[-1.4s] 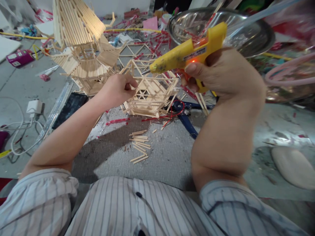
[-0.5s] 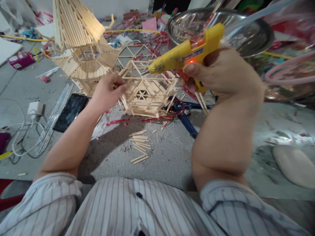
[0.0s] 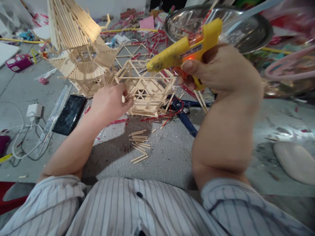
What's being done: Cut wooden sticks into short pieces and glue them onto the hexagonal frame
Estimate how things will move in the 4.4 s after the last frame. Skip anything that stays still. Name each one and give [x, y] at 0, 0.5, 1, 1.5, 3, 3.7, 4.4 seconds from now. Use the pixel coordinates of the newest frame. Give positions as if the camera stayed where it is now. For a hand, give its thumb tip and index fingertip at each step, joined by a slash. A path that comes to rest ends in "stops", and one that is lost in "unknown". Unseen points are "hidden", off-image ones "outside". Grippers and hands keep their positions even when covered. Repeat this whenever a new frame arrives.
yellow hot glue gun: [191, 50] [187, 37] [159, 51] [158, 53] [150, 59] [150, 59] [204, 21]
left hand: [128, 98]/[126, 98] [122, 101]/[119, 106] [124, 103]/[122, 107] [124, 102]/[124, 105] [125, 103]/[122, 105] [125, 102]/[124, 106] [129, 106]/[125, 105]
right hand: [182, 65]/[184, 75] [167, 52]/[173, 58] [143, 62]/[147, 66] [142, 61]/[149, 69] [135, 72]/[139, 75] [136, 74]/[138, 75] [186, 35]/[182, 45]

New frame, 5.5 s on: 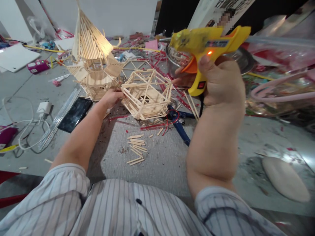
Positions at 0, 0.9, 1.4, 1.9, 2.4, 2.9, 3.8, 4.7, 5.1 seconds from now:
left hand: [125, 98]/[126, 97] [124, 88]/[128, 88] [134, 85]/[133, 84] [133, 84]/[133, 82] [134, 85]/[132, 84] [135, 84]/[131, 84] [134, 117]/[135, 111] [132, 112]/[129, 115] [128, 112]/[126, 115]
right hand: [195, 58]/[185, 62] [196, 58]/[185, 58] [204, 55]/[192, 56] [204, 55]/[191, 55] [202, 56]/[190, 54] [200, 57]/[189, 56] [198, 58]/[189, 57] [196, 61]/[188, 60] [193, 63]/[189, 69]

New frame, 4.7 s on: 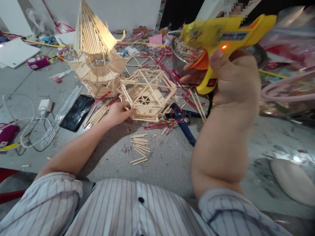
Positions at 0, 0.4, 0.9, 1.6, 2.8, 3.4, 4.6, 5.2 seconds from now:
yellow hot glue gun: [223, 37] [219, 38] [218, 41] [166, 84] [177, 69] [166, 80] [155, 88] [157, 86]
left hand: [135, 110]/[132, 113] [131, 111]/[129, 113] [135, 134]/[135, 136] [135, 134]/[135, 137] [118, 85]/[117, 88] [118, 85]/[117, 88] [119, 86]/[115, 89] [120, 86]/[116, 90]
right hand: [209, 56]/[199, 55] [207, 58]/[200, 64] [205, 60]/[201, 71] [164, 91]/[165, 106] [166, 86]/[168, 81] [154, 95]/[164, 99] [147, 95]/[161, 104] [148, 94]/[163, 103]

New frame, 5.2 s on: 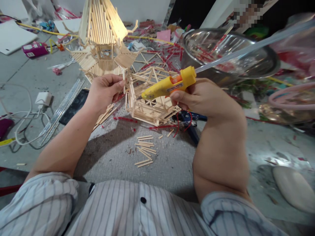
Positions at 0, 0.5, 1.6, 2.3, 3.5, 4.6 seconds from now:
yellow hot glue gun: [172, 84] [172, 83] [178, 80] [180, 80] [210, 64] [226, 57]
left hand: [128, 82]/[123, 86] [126, 83]/[124, 86] [129, 84]/[126, 86] [133, 84]/[126, 88] [136, 88]/[133, 92] [143, 93]/[139, 95]
right hand: [163, 92]/[175, 103] [164, 91]/[177, 104] [164, 89]/[182, 101] [169, 89]/[179, 99] [203, 72]/[198, 87] [221, 68]/[206, 78]

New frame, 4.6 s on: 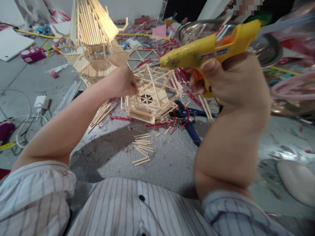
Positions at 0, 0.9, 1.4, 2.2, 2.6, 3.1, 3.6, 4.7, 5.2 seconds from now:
yellow hot glue gun: [212, 51] [208, 53] [208, 53] [209, 53] [209, 54] [212, 52] [209, 53] [171, 76] [163, 81]
short wooden stick: hidden hidden hidden hidden hidden hidden hidden [111, 76] [118, 77]
left hand: [137, 92]/[134, 94] [135, 93]/[134, 95] [135, 94]/[133, 96] [123, 85]/[116, 94] [138, 135]/[138, 138] [138, 131]/[138, 133] [139, 132]/[142, 134] [113, 75]/[112, 78] [119, 80]/[115, 83]
right hand: [204, 63]/[195, 73] [201, 64]/[193, 76] [202, 63]/[196, 81] [200, 64]/[195, 80] [202, 63]/[193, 75] [204, 63]/[193, 79] [202, 64]/[191, 78] [160, 89]/[172, 98] [152, 95]/[168, 102]

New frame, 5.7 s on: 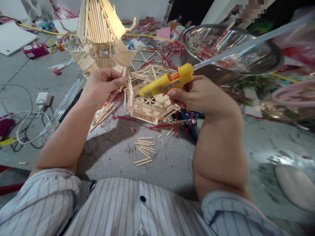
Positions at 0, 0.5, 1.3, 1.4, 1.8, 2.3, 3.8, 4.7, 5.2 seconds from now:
yellow hot glue gun: [169, 81] [169, 82] [171, 81] [171, 81] [173, 80] [177, 78] [182, 76] [215, 60] [215, 59]
left hand: [126, 80]/[121, 83] [125, 80]/[122, 83] [125, 81]/[123, 84] [124, 81]/[123, 84] [125, 82]/[123, 84] [124, 82]/[123, 84] [128, 83]/[123, 84] [139, 89]/[133, 93] [139, 91]/[134, 96]
right hand: [158, 94]/[175, 103] [161, 94]/[173, 101] [160, 93]/[178, 102] [161, 92]/[178, 101] [163, 91]/[179, 100] [169, 89]/[183, 99] [171, 86]/[191, 97] [207, 70]/[205, 82] [210, 69]/[201, 79]

